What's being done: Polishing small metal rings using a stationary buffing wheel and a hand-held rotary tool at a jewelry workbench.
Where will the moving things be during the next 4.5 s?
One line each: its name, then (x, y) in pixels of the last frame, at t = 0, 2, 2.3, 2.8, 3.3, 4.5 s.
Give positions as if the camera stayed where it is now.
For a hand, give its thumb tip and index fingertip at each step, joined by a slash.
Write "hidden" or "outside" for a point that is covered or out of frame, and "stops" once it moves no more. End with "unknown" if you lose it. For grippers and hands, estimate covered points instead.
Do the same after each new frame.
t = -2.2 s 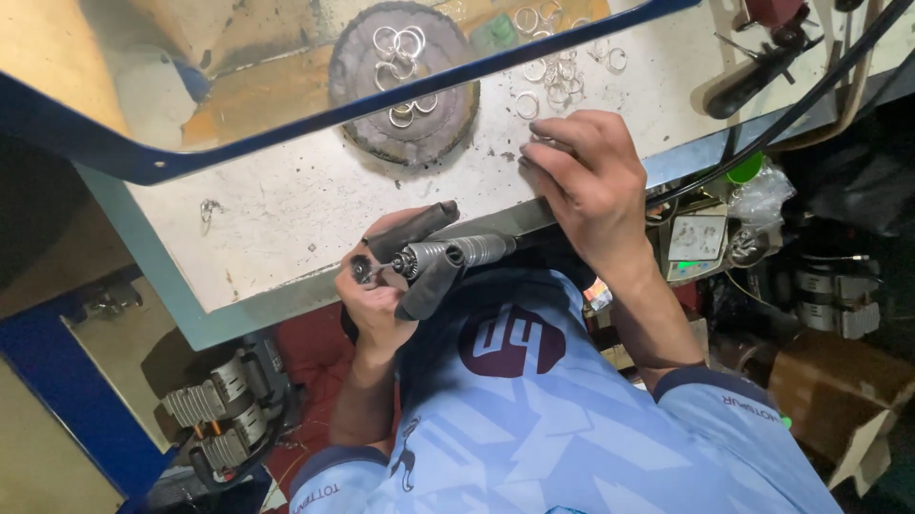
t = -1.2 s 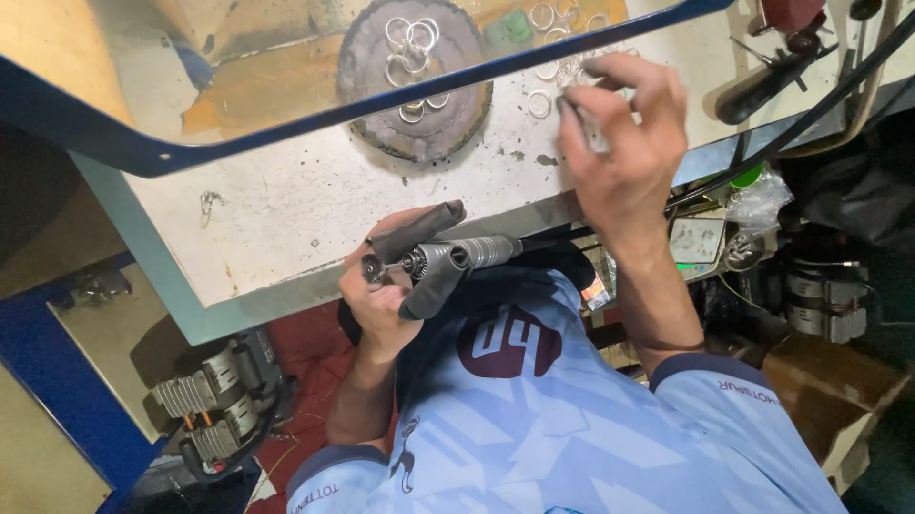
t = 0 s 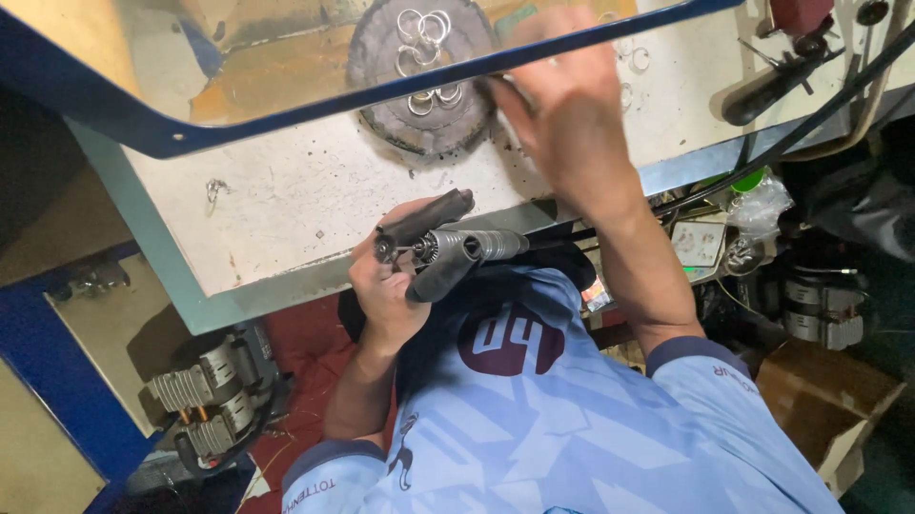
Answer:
right hand: (498, 71)/(496, 54) (487, 70)/(486, 57) (543, 50)/(545, 44) (538, 84)/(561, 80) (578, 54)/(573, 45) (569, 95)/(565, 85)

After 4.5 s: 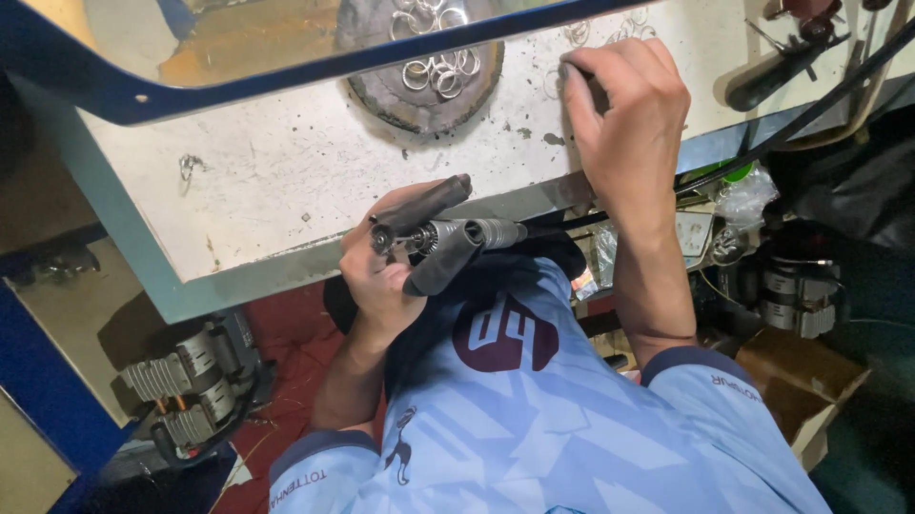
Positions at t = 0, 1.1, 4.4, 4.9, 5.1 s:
left hand: (464, 231)/(443, 195) (456, 225)/(434, 189) (464, 232)/(438, 188) (410, 257)/(431, 194) (440, 232)/(429, 197)
right hand: (573, 69)/(568, 58) (561, 61)/outside unknown

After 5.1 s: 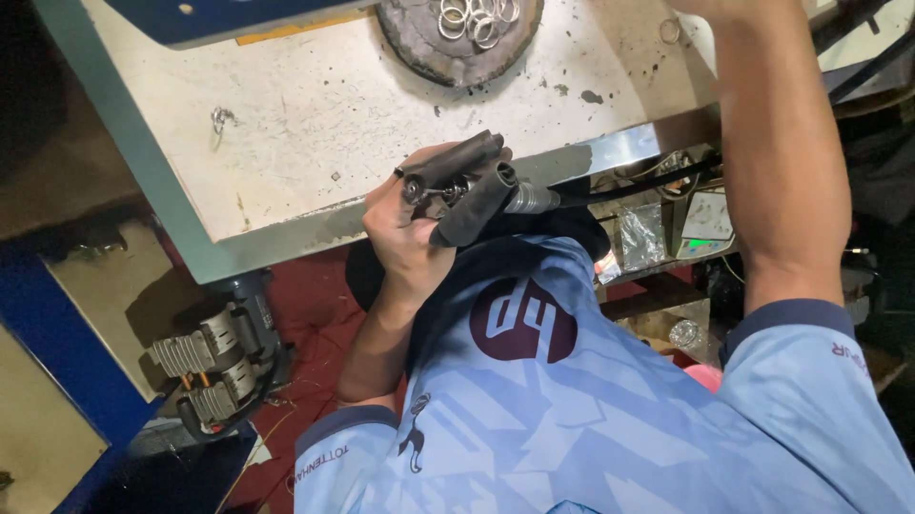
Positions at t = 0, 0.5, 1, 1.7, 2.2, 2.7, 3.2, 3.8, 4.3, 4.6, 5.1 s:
grey rotary tool handpiece: (503, 194) (515, 190) (513, 189) (551, 126) (509, 12) (492, 22) (494, 38) (628, 3) outside outside (630, 23)
small silver ring: (671, 30) (689, 26) (515, 18) hidden hidden hidden hidden hidden hidden hidden hidden
left hand: (478, 187)/(465, 152) (451, 215)/(465, 152) (478, 175)/(466, 141) (472, 156)/(441, 112) (448, 94)/(395, 83) (434, 79)/(414, 87) (408, 72)/(404, 90) (410, 58)/(430, 75) (439, 64)/(436, 53) (453, 70)/(441, 54) (386, 57)/(385, 99)

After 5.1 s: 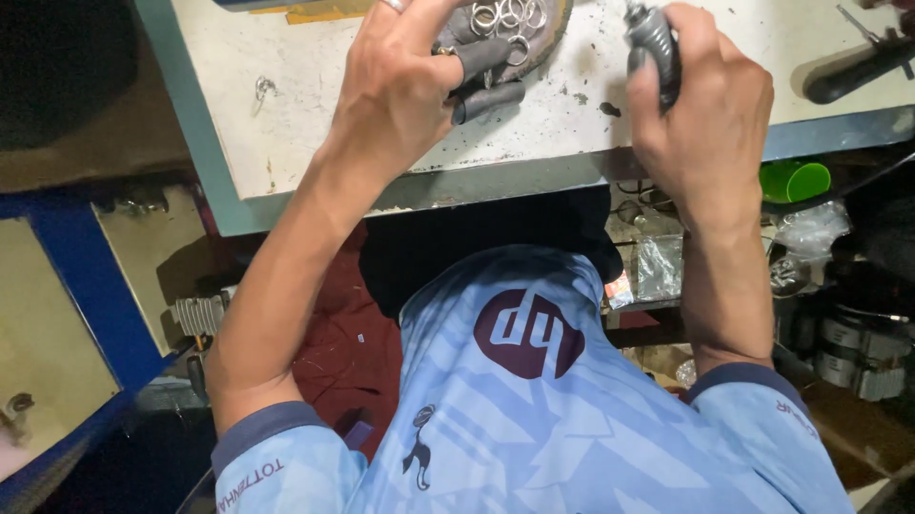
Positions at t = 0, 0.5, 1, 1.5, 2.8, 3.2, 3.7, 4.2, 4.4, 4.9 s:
grey rotary tool handpiece: (655, 54) (561, 101) stops
left hand: (426, 62)/(418, 99) (430, 44)/(422, 84) (426, 58)/(418, 87) (451, 56)/(428, 77) (446, 60)/(440, 95) (441, 60)/(443, 86) (489, 57)/(453, 69) (497, 55)/(440, 78) (493, 57)/(440, 77) (482, 52)/(441, 73)
right hand: (642, 55)/(661, 30) (543, 112)/(568, 80) stops

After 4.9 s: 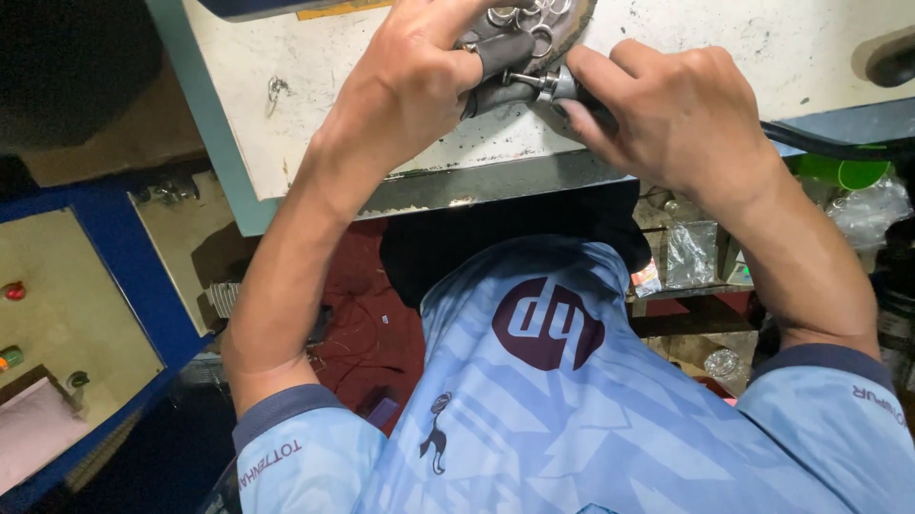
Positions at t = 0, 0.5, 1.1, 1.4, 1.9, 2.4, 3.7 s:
left hand: (498, 44)/(453, 69) (510, 45)/(447, 77) (517, 46)/(458, 68) (471, 46)/(449, 81) (508, 51)/(444, 84) (463, 48)/(439, 87) (461, 54)/(442, 80)

